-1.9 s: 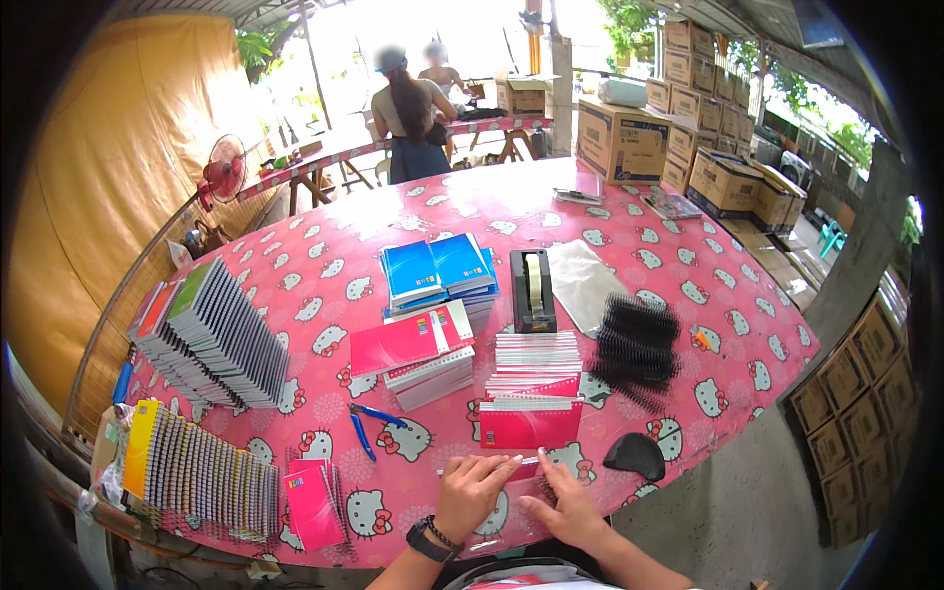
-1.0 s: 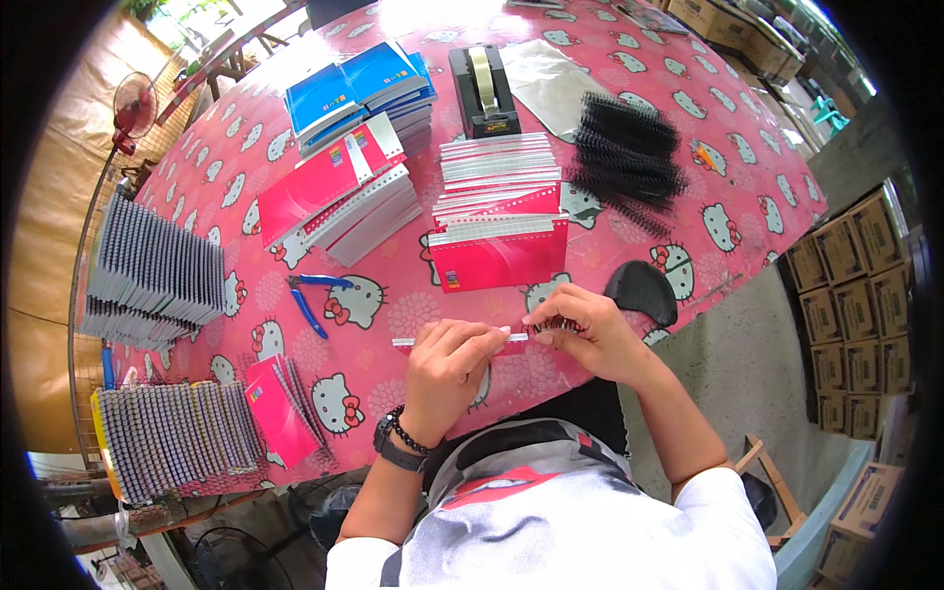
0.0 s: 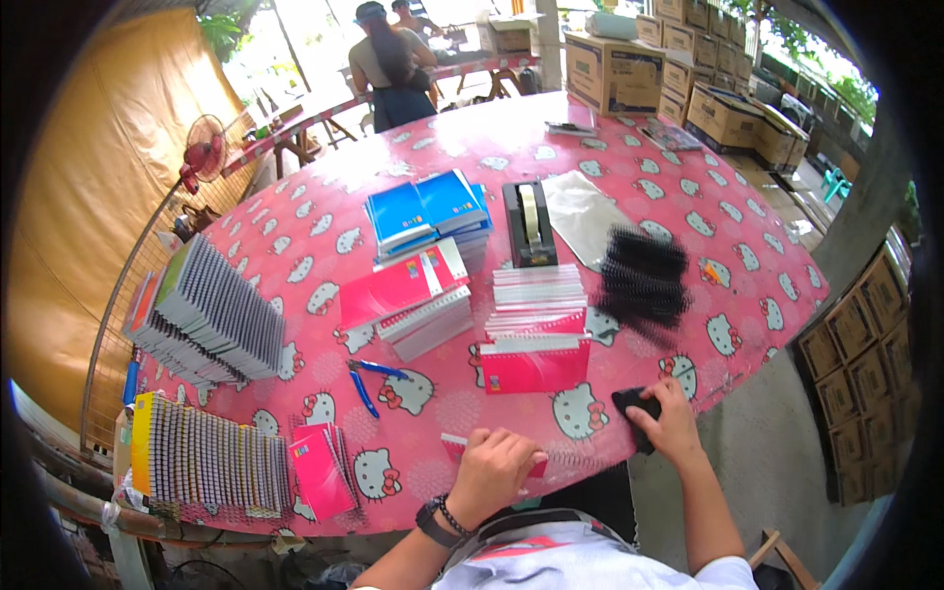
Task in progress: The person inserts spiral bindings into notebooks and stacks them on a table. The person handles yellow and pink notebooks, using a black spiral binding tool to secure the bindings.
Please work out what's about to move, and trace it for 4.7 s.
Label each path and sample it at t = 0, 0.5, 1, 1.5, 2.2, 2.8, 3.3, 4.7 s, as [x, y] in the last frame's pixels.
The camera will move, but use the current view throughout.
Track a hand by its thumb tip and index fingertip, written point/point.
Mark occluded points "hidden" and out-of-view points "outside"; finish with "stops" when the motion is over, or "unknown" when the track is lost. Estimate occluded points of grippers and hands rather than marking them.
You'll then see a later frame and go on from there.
black spiral binding tool: [637, 413] [612, 411] [558, 460] [572, 414] [542, 446] [543, 441] [543, 428] [520, 457]
black spiral coil: [575, 462] [575, 463] [524, 471] [532, 446] [518, 443] [554, 469] [555, 463] [507, 434]
left hand: [541, 461]/[535, 449] [540, 466]/[535, 454] [510, 477]/[499, 466] [509, 454]/[495, 444] [501, 449]/[486, 440] [505, 474]/[483, 466] [509, 470]/[485, 460] [498, 449]/[471, 435]
right hand: [631, 419]/[647, 396] [604, 440]/[611, 398] [561, 481]/[534, 463] [569, 450]/[571, 400] [546, 482]/[523, 462] [555, 463]/[548, 436] [554, 449]/[538, 437] [530, 487]/[512, 455]

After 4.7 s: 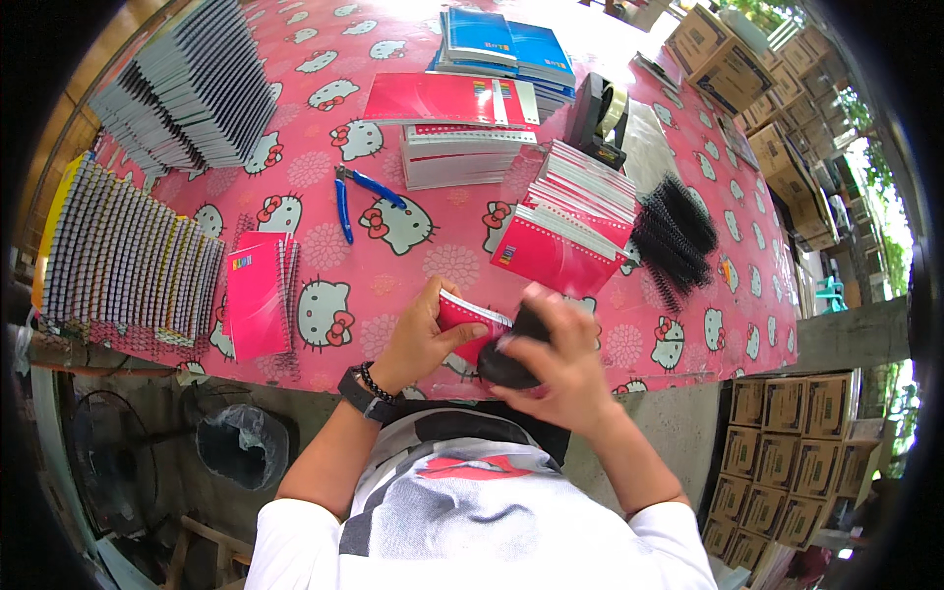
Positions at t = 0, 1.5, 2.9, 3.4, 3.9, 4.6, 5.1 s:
pink notebook: [475, 330] [480, 349] [534, 349] [496, 364] [249, 264] [257, 269] [257, 278]
pink notebook: [556, 257] [556, 257] [556, 257] [556, 257] [556, 257] [559, 233] [551, 251]
black spiral binding tool: [515, 351] [532, 330] [656, 336] stops
black spiral coil: [497, 319] [510, 369] [549, 341] [509, 335] [285, 280] [294, 273] [293, 287]
left hand: [480, 332]/[455, 304] [477, 358]/[455, 318] [510, 343]/[500, 321] [491, 352]/[484, 331] [204, 296]/[193, 281] [311, 300]/[255, 246] [499, 292]/[482, 221]
right hand: [506, 389]/[507, 346] [539, 358]/[524, 335] [546, 358]/[563, 322] [496, 349]/[511, 327] [550, 316]/[567, 267] [580, 241]/[595, 213] [587, 256]/[601, 248]

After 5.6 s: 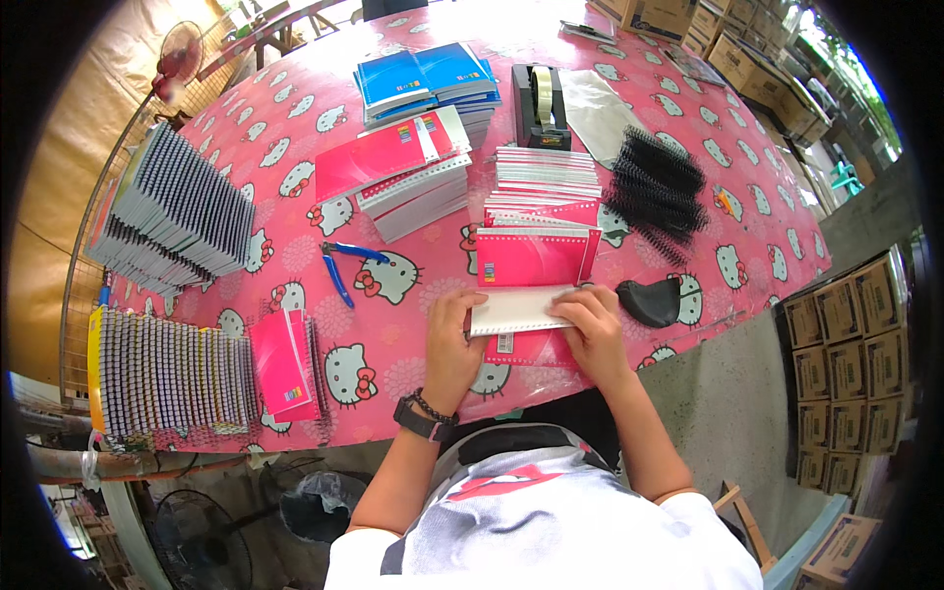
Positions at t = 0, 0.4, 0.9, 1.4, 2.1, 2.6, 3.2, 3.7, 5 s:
pink notebook: [525, 324] [543, 334] [548, 375] [509, 337] [499, 353] [492, 343] [501, 343] [506, 351] [513, 361]
black spiral binding tool: [651, 301] [651, 301] [651, 301] [651, 301] [651, 301] [651, 301] [651, 301] [651, 301] [640, 317]
black spiral coil: hidden hidden hidden hidden hidden [634, 233] [599, 305] [597, 353] [609, 386]
left hand: [484, 322]/[479, 298] [514, 375]/[516, 309] [500, 401]/[516, 373] [480, 339]/[469, 306] [481, 358]/[451, 320] [511, 354]/[531, 336] [520, 357]/[541, 339] [527, 366]/[547, 351] [556, 385]/[542, 367]
right hand: [561, 317]/[561, 298] [628, 292]/[629, 283] [637, 307]/[635, 300] [545, 320]/[556, 274] [540, 331]/[538, 319] [632, 235]/[639, 225] [596, 317]/[595, 278] [594, 363]/[586, 343] [631, 345]/[635, 309]

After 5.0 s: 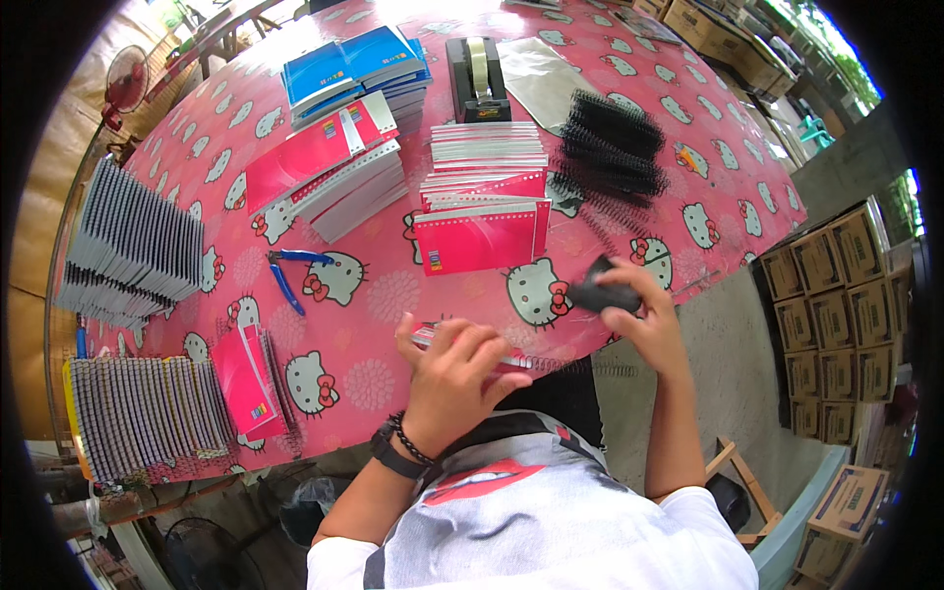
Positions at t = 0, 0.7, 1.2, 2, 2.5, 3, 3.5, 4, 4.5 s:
pink notebook: [472, 351] [472, 370] [470, 359] [479, 360] [458, 350] [450, 367] [421, 380] [322, 390] [241, 378]
black spiral binding tool: [605, 291] [531, 367] [516, 339] [487, 333] [462, 289] [462, 289] [462, 289] [462, 289] [470, 304]
black spiral coil: [578, 367] [508, 376] [552, 387] [519, 367] [463, 323] [476, 339] [449, 368] [349, 375] [277, 384]
left hand: [521, 372]/[502, 355] [507, 382]/[481, 326] [478, 362]/[447, 333] [483, 358]/[448, 329] [457, 327]/[443, 309] [457, 342]/[443, 327] [438, 364]/[427, 357] [334, 375]/[327, 363] [271, 339]/[236, 312]
right hand: [598, 321]/[600, 281] [566, 391]/[534, 354] [565, 349]/[531, 335] [501, 342]/[483, 317] [473, 330]/[467, 301] [456, 349]/[460, 314] [435, 375]/[450, 340] [360, 392]/[345, 361] [478, 296]/[486, 260]

